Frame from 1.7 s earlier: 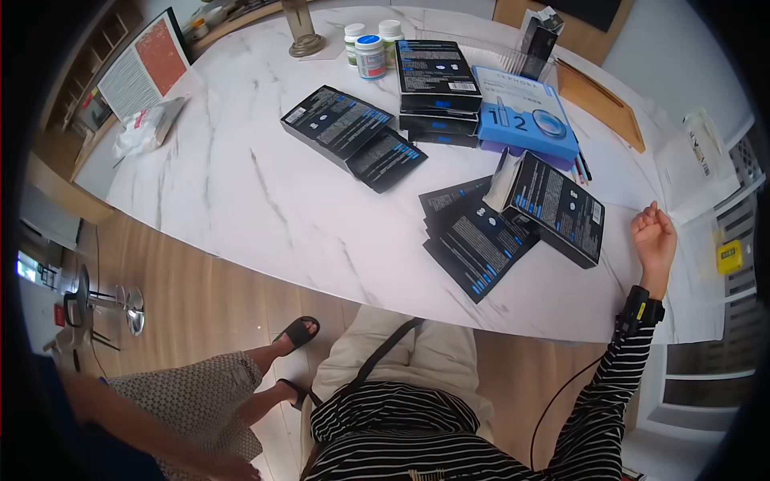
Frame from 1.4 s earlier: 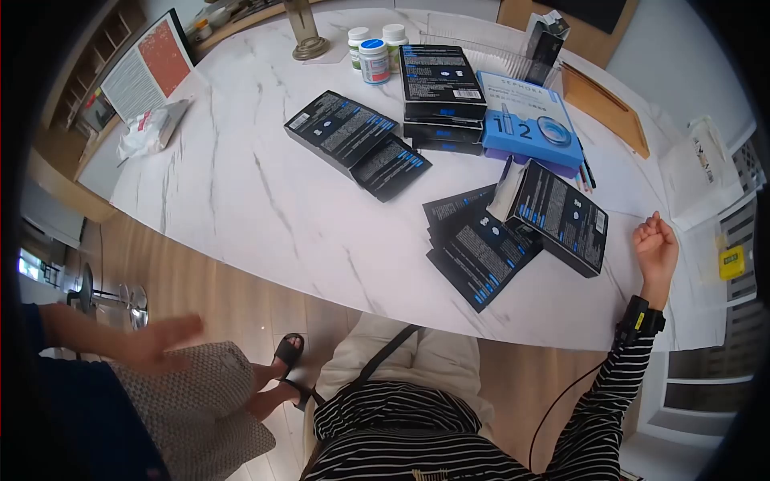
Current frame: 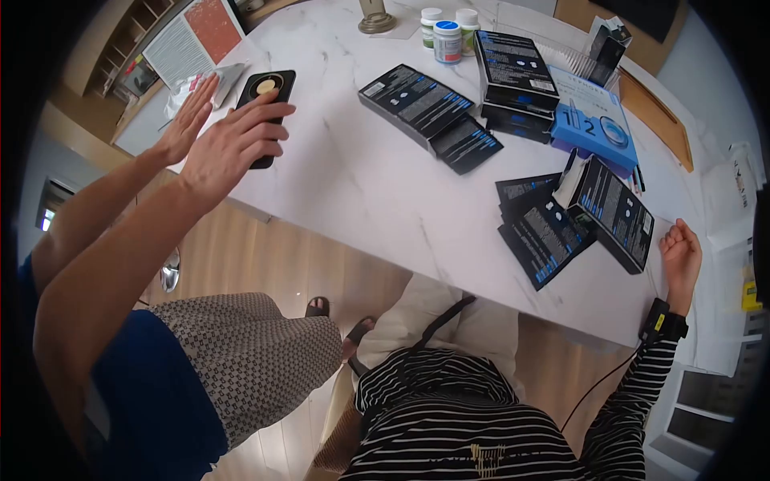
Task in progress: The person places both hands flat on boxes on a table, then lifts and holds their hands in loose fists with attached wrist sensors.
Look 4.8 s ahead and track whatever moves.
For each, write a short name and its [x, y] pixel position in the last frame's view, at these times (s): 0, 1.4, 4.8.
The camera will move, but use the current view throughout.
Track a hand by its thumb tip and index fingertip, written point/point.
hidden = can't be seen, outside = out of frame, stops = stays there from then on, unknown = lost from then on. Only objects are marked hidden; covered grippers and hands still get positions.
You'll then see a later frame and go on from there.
left hand: [265, 145]/[280, 140] [576, 111]/[584, 70] [554, 133]/[557, 97]
right hand: [685, 228]/[677, 220] [612, 143]/[631, 107] unknown

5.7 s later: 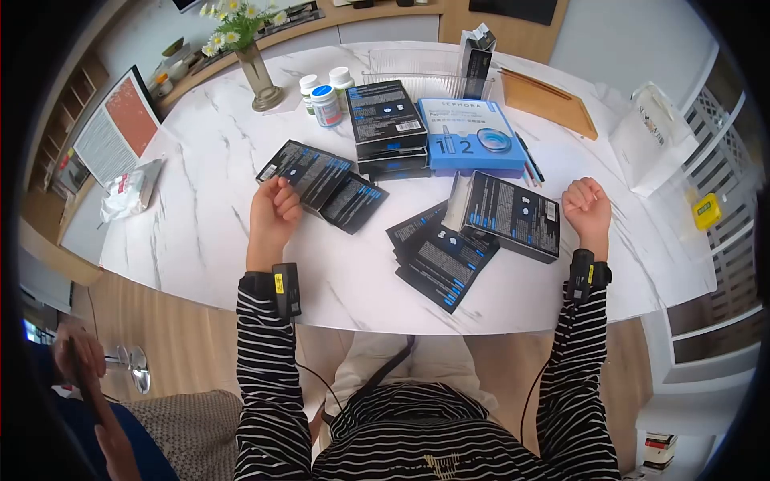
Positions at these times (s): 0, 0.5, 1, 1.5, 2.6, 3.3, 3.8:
left hand: [277, 175]/[279, 183] [272, 182]/[275, 188] [285, 175]/[295, 184] [359, 178]/[370, 192] [328, 189]/[334, 202] [326, 192]/[334, 204] [295, 179]/[309, 185]
right hand: [588, 180]/[591, 189] [585, 188]/[588, 198] [588, 175]/[587, 182] [589, 156]/[587, 166] [567, 171]/[563, 181] [569, 175]/[569, 187] [568, 172]/[572, 181]

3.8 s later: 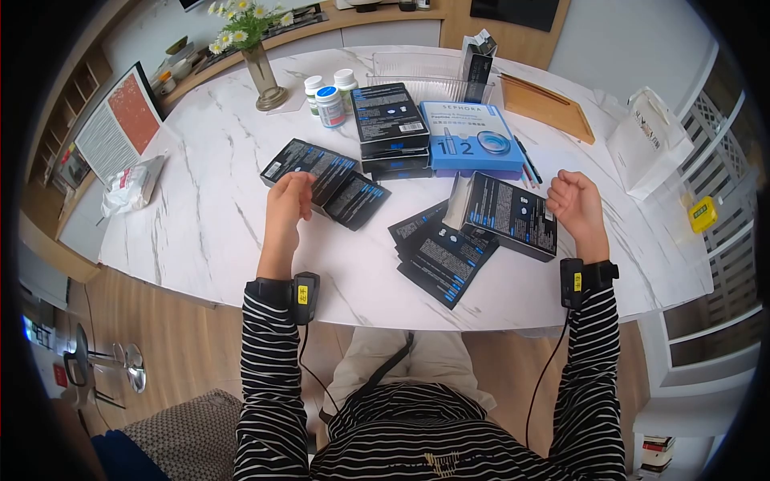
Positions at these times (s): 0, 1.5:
right hand: [565, 172]/[569, 181] [555, 169]/[552, 175]

